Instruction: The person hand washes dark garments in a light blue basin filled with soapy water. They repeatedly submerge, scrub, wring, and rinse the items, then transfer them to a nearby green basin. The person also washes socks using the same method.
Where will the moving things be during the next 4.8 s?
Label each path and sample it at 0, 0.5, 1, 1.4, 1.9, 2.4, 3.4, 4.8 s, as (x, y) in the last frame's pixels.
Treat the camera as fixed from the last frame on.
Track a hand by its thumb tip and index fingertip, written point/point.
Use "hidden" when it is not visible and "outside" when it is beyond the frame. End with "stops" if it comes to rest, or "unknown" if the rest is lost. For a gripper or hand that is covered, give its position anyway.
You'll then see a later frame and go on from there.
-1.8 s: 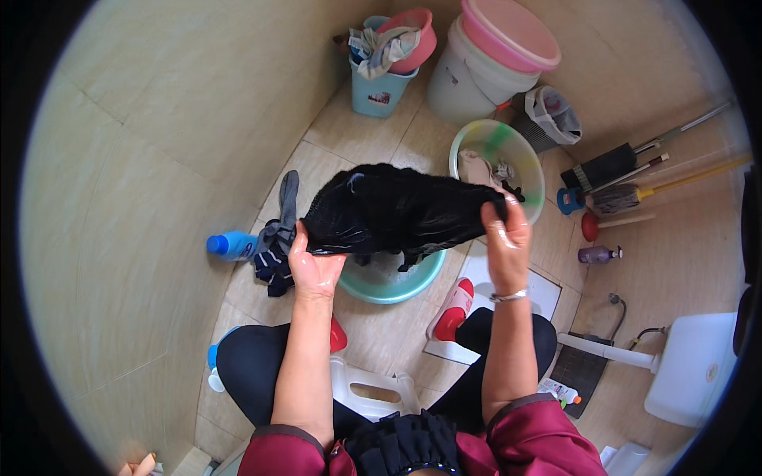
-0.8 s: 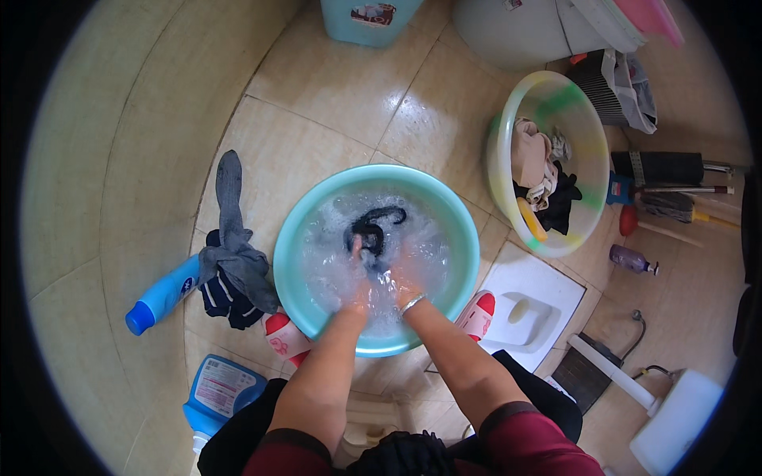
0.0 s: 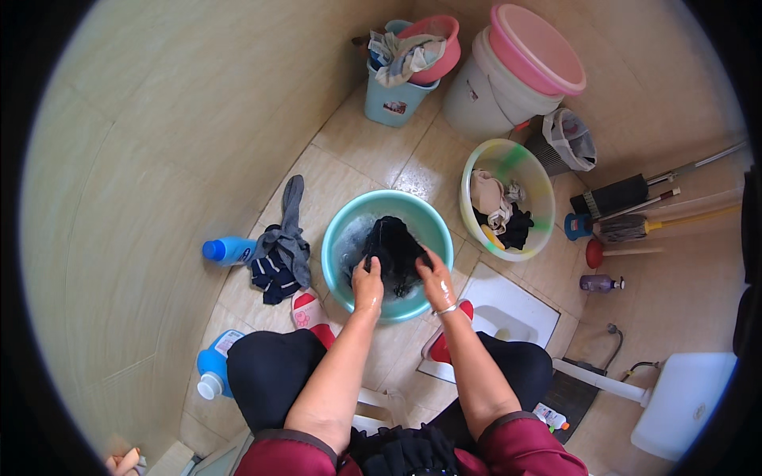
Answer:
black garment: (392, 252) (378, 275) (417, 270) (468, 275) (419, 253) (388, 263) (406, 256) (436, 252)
left hand: (374, 256)/(370, 256) (405, 308)/(396, 288) (394, 259)/(385, 243) (351, 214)/(348, 202) (359, 240)/(354, 233) (392, 286)/(394, 263) (375, 270)/(372, 276) (414, 275)/(433, 268)
right hand: (418, 264)/(418, 246) (399, 273)/(406, 282) (434, 257)/(432, 236) (548, 276)/(545, 241) (461, 249)/(455, 231) (398, 257)/(409, 251) (418, 249)/(419, 242) (453, 205)/(458, 188)

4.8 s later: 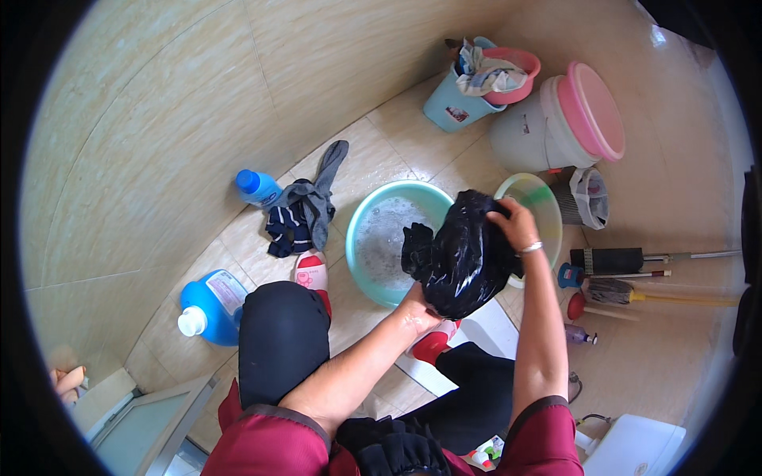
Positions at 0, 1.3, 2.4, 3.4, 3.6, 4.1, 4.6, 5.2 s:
black garment: (462, 253) (461, 268) (449, 250) (475, 240) (469, 238) (460, 240) (442, 250) (441, 245)
left hand: (439, 267)/(457, 266) (452, 252)/(466, 268) (430, 286)/(445, 257) (403, 202)/(439, 225) (418, 194)/(419, 209) (477, 278)/(468, 278) (481, 305)/(475, 303) (480, 295)/(483, 284)
right hand: (487, 217)/(495, 205) (495, 228)/(482, 225) (466, 222)/(461, 215) (541, 225)/(532, 216) (525, 224)/(515, 221) (459, 222)/(449, 222) (466, 221)/(440, 230) (468, 239)/(441, 239)

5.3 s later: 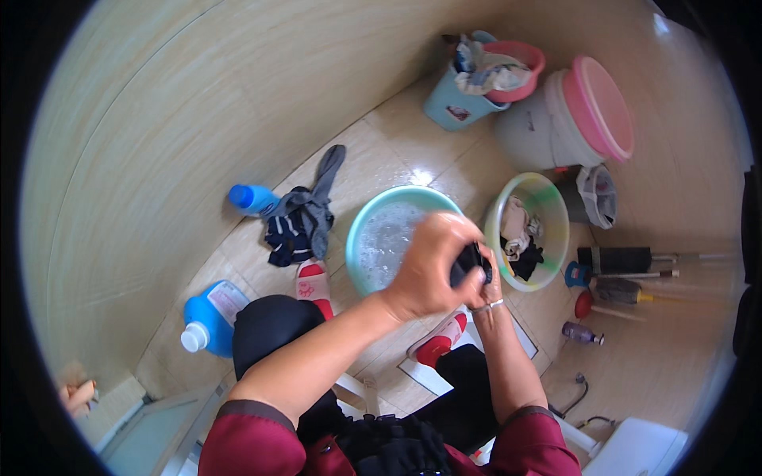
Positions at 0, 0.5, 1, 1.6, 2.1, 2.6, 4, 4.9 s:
black garment: (470, 263) (464, 231) (453, 227) (463, 244) (462, 237) (440, 280) (492, 236) (472, 269)
left hand: (474, 272)/(467, 240) (405, 195)/(430, 198) (435, 213)/(425, 183) (429, 216)/(453, 211) (454, 231)/(441, 186) (465, 348)/(459, 347) (446, 232)/(445, 246) (477, 252)/(478, 237)
right hand: (482, 244)/(460, 239) (529, 233)/(503, 216) (506, 225)/(489, 219) (520, 246)/(481, 232) (497, 232)/(482, 224) (431, 243)/(426, 254) (514, 238)/(525, 222) (495, 250)/(477, 236)

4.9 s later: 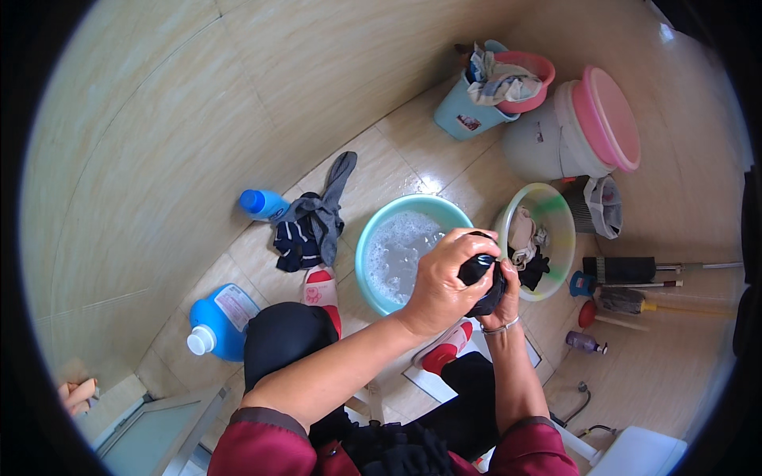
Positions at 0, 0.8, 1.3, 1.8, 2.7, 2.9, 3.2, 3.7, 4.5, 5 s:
black garment: (483, 280) (461, 287) (449, 299) (442, 303) (492, 254) (546, 235) (541, 220) stops
bunch of grey and navy striped socks: (310, 225) (310, 225) (310, 225) (310, 225) (310, 225) (310, 225) (310, 225) (310, 225) (317, 224) (407, 240)
left hand: (490, 263)/(492, 249) (512, 341)/(498, 337) (492, 347)/(482, 346) (485, 346)/(475, 346) (431, 244)/(425, 241) (451, 256)/(444, 247) (467, 274)/(461, 262) (460, 252)/(459, 240) (427, 247)/(434, 240) (456, 244)/(461, 237)
right hand: (506, 261)/(488, 247) (473, 262)/(464, 263) (454, 269)/(449, 276) (445, 278)/(440, 283) (531, 260)/(515, 252) (572, 265)/(554, 250) (551, 253)/(532, 248) (357, 234)/(359, 217) (330, 224)/(329, 215) (445, 277)/(450, 260)

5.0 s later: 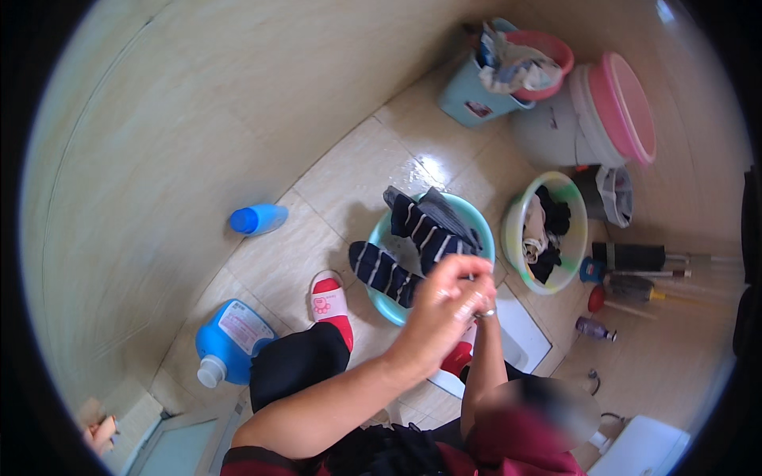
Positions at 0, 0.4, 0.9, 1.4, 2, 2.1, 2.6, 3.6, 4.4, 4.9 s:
bunch of grey and navy striped socks: (417, 242) (419, 255) (408, 255) (411, 249) (428, 244) (422, 250) (425, 253) (406, 261) (436, 255) (435, 248)
left hand: (485, 275)/(488, 263) (409, 225)/(416, 209) (413, 247)/(405, 235) (406, 241)/(412, 225) (420, 244)/(428, 230) (424, 249)/(432, 234) (427, 255)/(435, 245) (427, 251)/(437, 241) (435, 220)/(443, 214) (442, 216)/(450, 210)
right hand: (458, 279)/(463, 261) (423, 259)/(446, 240) (390, 274)/(391, 264) (411, 233)/(412, 228) (413, 251)/(432, 234) (400, 257)/(417, 243) (424, 241)/(424, 235) (400, 280)/(405, 262) (443, 265)/(451, 254) (452, 256)/(454, 269)

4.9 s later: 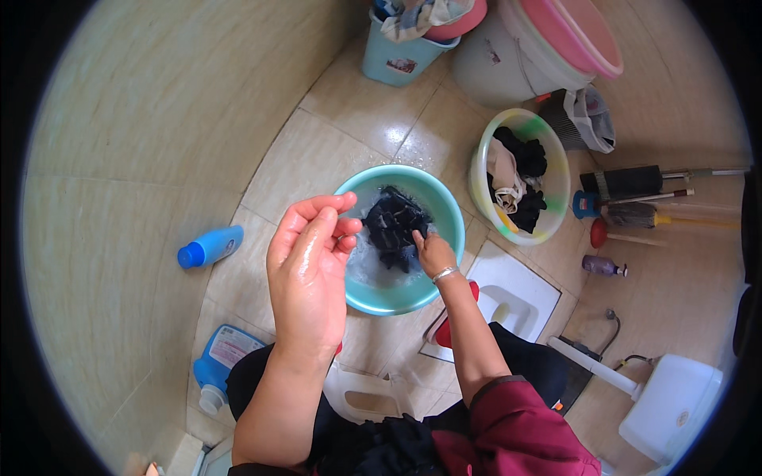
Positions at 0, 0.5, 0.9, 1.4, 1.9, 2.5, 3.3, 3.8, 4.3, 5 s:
bunch of grey and navy striped socks: (395, 225) (394, 222) (388, 232) (384, 248) (385, 227) (382, 225) (383, 222) (428, 230) (399, 246) (389, 242)
right hand: (413, 229)/(423, 242) (398, 254)/(398, 238) (399, 225)/(405, 205) (385, 241)/(386, 224) (401, 225)/(402, 212) (404, 219)/(414, 204) (387, 220)/(391, 211) (444, 230)/(441, 217) (413, 242)/(410, 244) (405, 265)/(403, 245)

